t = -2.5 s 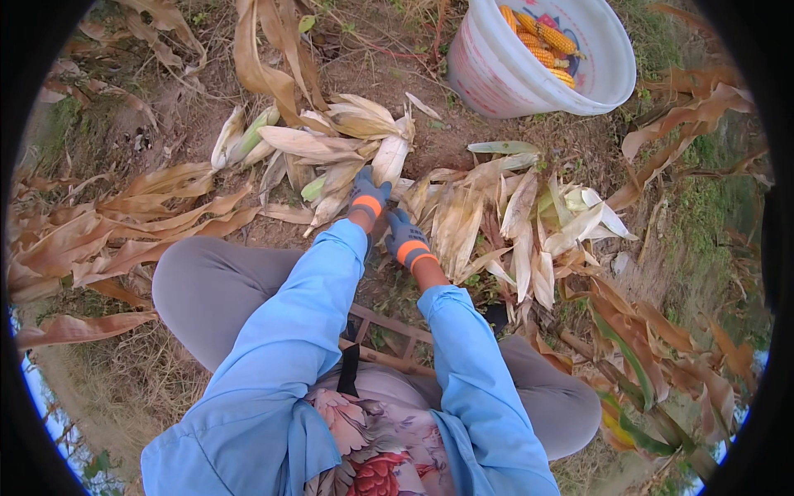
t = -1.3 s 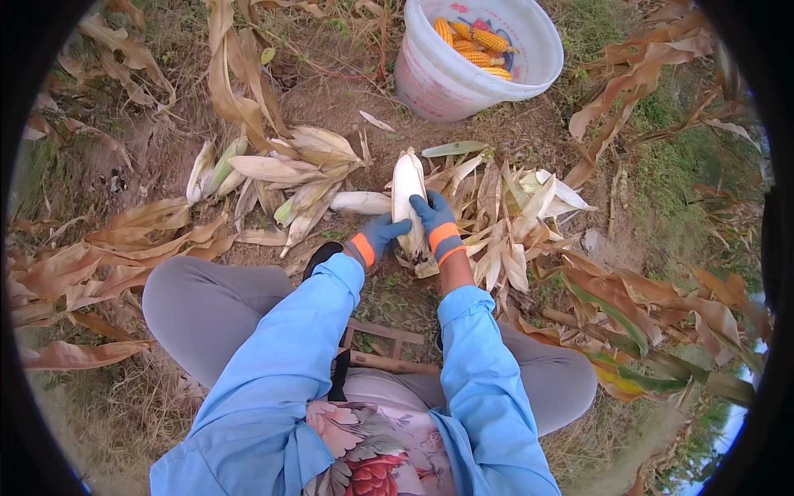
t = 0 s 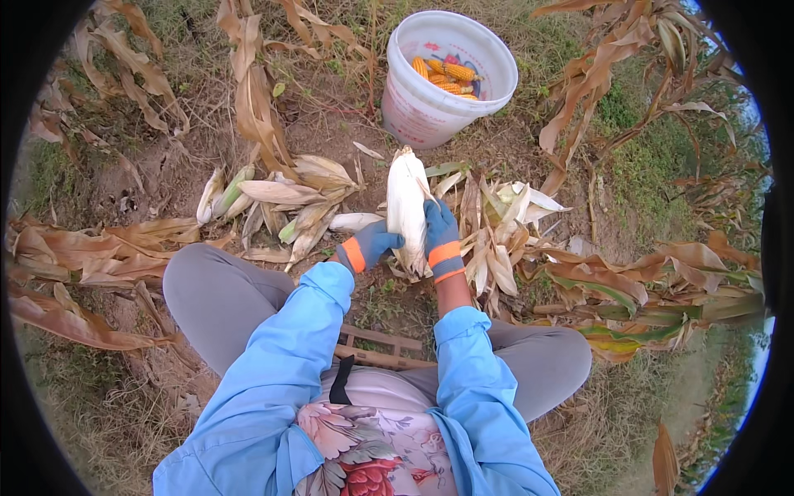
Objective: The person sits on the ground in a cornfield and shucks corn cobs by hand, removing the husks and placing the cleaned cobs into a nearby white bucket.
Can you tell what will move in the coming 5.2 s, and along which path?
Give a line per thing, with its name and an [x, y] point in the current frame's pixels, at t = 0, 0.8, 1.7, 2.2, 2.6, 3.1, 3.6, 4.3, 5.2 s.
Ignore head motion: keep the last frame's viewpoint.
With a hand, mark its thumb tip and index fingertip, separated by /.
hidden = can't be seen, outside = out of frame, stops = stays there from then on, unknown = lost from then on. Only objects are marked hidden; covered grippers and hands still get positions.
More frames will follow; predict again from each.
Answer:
ear of corn: [407, 208] [422, 211] [404, 231] [407, 251] [391, 237] [398, 243] [421, 264] [421, 270] [393, 210]
pale corn husk piece: hidden hidden hidden [442, 196] [417, 195] [445, 199] [497, 185] [512, 194] [461, 198]
left hand: [403, 239]/[410, 223] [407, 221]/[399, 204] [414, 225]/[407, 215] [419, 239]/[419, 232] [394, 215]/[406, 214] [417, 237]/[414, 213] [439, 271]/[440, 239] [416, 259]/[439, 258] [378, 207]/[394, 199]
right hand: [428, 202]/[423, 195] [445, 208]/[438, 199] [438, 209]/[438, 203] [470, 205]/[478, 195] [407, 229]/[397, 214] [422, 210]/[426, 208] [479, 201]/[476, 194] [497, 205]/[491, 195] [404, 223]/[416, 208]

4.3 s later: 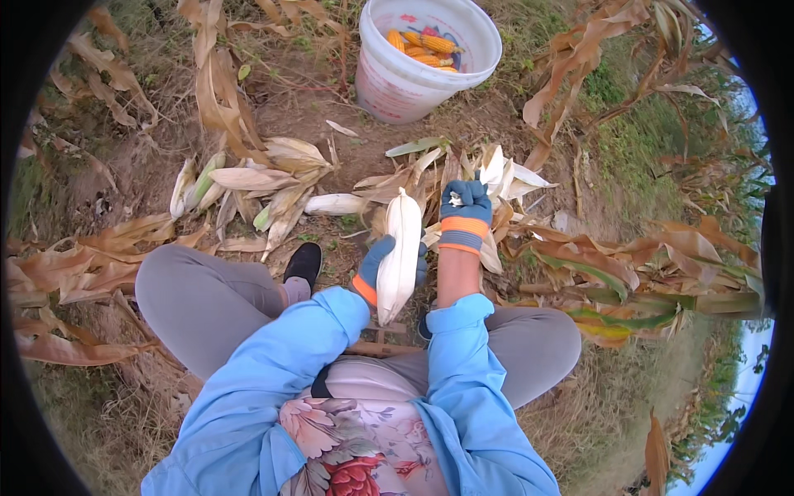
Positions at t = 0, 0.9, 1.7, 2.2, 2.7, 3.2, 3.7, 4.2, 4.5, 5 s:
ear of corn: [398, 254] [366, 192] [373, 197] [375, 205] [373, 203] [377, 208] [383, 214] [380, 214] [383, 214] [368, 235]
pale corn husk piece: [493, 171] [428, 178] stops
brown-tipped corn husk piece: hidden hidden hidden hidden hidden hidden hidden hidden [391, 210] [413, 200]
left hand: [392, 244]/[417, 241] [350, 190]/[366, 180] [352, 190]/[371, 183] [356, 196]/[381, 183] [367, 195]/[369, 177] [366, 192]/[375, 173] [351, 194]/[386, 183] [345, 195]/[388, 182] [347, 190]/[387, 183] [354, 201]/[391, 183]
right hand: [476, 182]/[470, 172] [378, 206]/[390, 189] [378, 207]/[388, 199] [389, 202]/[393, 197] [393, 197]/[393, 195] [402, 194]/[397, 193] [411, 189]/[400, 183] [415, 185]/[399, 179] [420, 184]/[401, 178] [439, 178]/[415, 178]

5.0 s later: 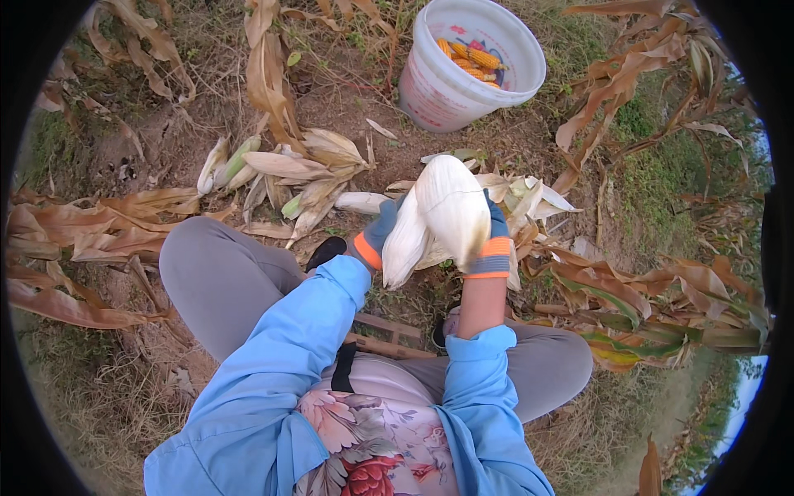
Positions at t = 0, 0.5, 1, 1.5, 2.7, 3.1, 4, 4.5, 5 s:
ear of corn: [406, 236] [415, 236] [425, 250] [438, 254] [417, 217] [401, 204] [409, 212] [408, 213] [411, 221]
brown-tipped corn husk piece: [454, 208] [447, 192] [441, 200] [516, 152] [486, 226] stops
left hand: [401, 200]/[435, 188] [418, 210]/[439, 198] [435, 230]/[445, 220] [446, 241]/[453, 219] [414, 202]/[422, 186] [400, 193]/[397, 179] [405, 202]/[419, 189] [407, 201]/[416, 187] [420, 214]/[407, 186]
right hand: [482, 190]/[458, 187] [478, 202]/[486, 183] [453, 185]/[450, 165] [502, 162]/[491, 167] [510, 209]/[528, 210] [401, 217]/[413, 196] [434, 210]/[432, 200] [430, 209]/[432, 197] [462, 203]/[465, 191]

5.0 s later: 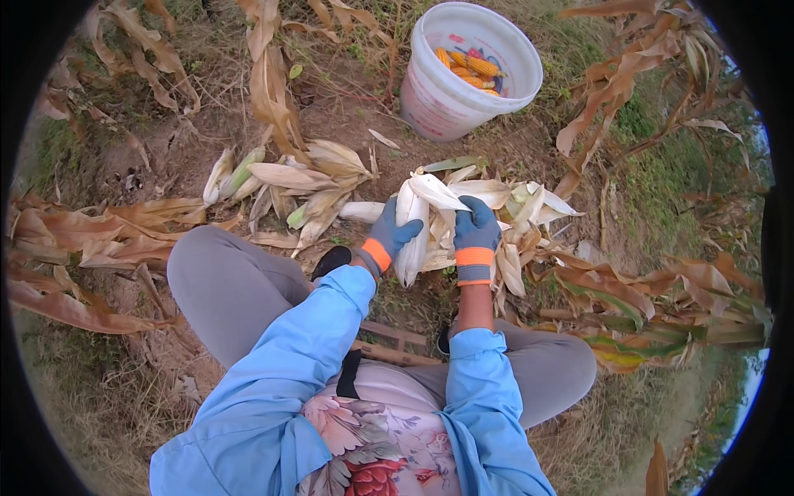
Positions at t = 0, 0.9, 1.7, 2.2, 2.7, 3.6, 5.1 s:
ear of corn: [412, 229] [412, 243] [436, 276] [430, 249] [415, 213] [417, 213] [440, 261]
long white corn husk piece: [439, 192] [417, 234] [557, 200] [533, 215] [500, 247] stops
left hand: [421, 222]/[408, 195] [426, 208]/[438, 226] [440, 237]/[465, 256] [413, 211]/[447, 222] [395, 197]/[412, 188] [409, 206]/[415, 188] [442, 240]/[452, 239]
right hand: [461, 209]/[464, 197] [441, 226]/[441, 193] [516, 202]/[510, 222] [522, 222]/[523, 224] [431, 217]/[438, 214] [432, 224]/[436, 221] [524, 217]/[536, 221]

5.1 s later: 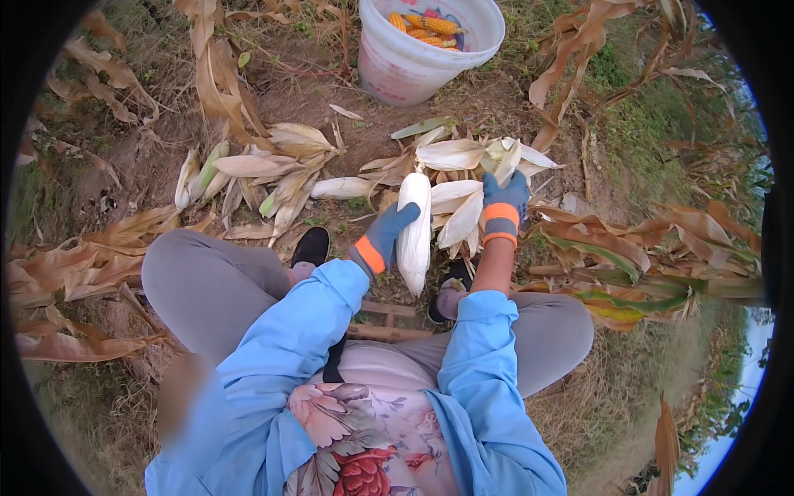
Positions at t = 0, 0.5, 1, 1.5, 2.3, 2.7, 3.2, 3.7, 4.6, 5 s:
ear of corn: [414, 231] [389, 192] [377, 178] [374, 177] [384, 192] [399, 217] [391, 226] [399, 233] [416, 253] [414, 253]
broad white corn husk piece: hidden hidden hidden hidden [399, 199] [442, 172] [419, 181] [455, 187] [521, 182] [530, 189]
left hand: [413, 208]/[425, 205] [365, 173]/[382, 164] [354, 167]/[365, 154] [361, 169]/[362, 152] [361, 169]/[385, 163] [407, 205]/[410, 181] [396, 193]/[409, 181] [414, 215]/[423, 204] [429, 238]/[440, 232] [408, 228]/[448, 233]
right hand: [499, 173]/[512, 177] [431, 193]/[455, 175] [427, 194]/[444, 169] [402, 205]/[414, 193] [417, 188]/[418, 185] [487, 167]/[480, 156] [450, 174]/[451, 157] [454, 175]/[455, 161] [494, 176]/[491, 193] [508, 178]/[504, 195]

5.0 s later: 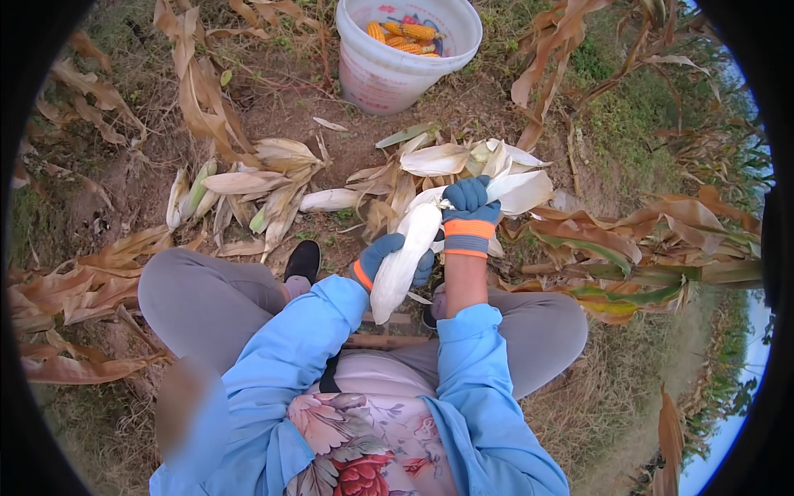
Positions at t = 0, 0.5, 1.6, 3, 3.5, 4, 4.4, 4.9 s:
ear of corn: [404, 260] [388, 220] [379, 213] [385, 217] [387, 199] [370, 217] [392, 249] [405, 247]
broad white corn husk piece: [517, 191] [451, 226] [502, 240] stops
left hand: [397, 237]/[437, 240] [375, 195]/[396, 198] [367, 189]/[381, 183] [347, 186]/[342, 179] [381, 186]/[370, 192] [386, 201]/[377, 175] [413, 250]/[411, 213] [417, 255]/[412, 236]
right hand: [495, 181]/[492, 197] [475, 195]/[503, 197] [447, 181]/[447, 185] [384, 218]/[394, 200] [381, 213]/[403, 187] [391, 200]/[388, 194] [409, 194]/[421, 185] [445, 173]/[441, 174]

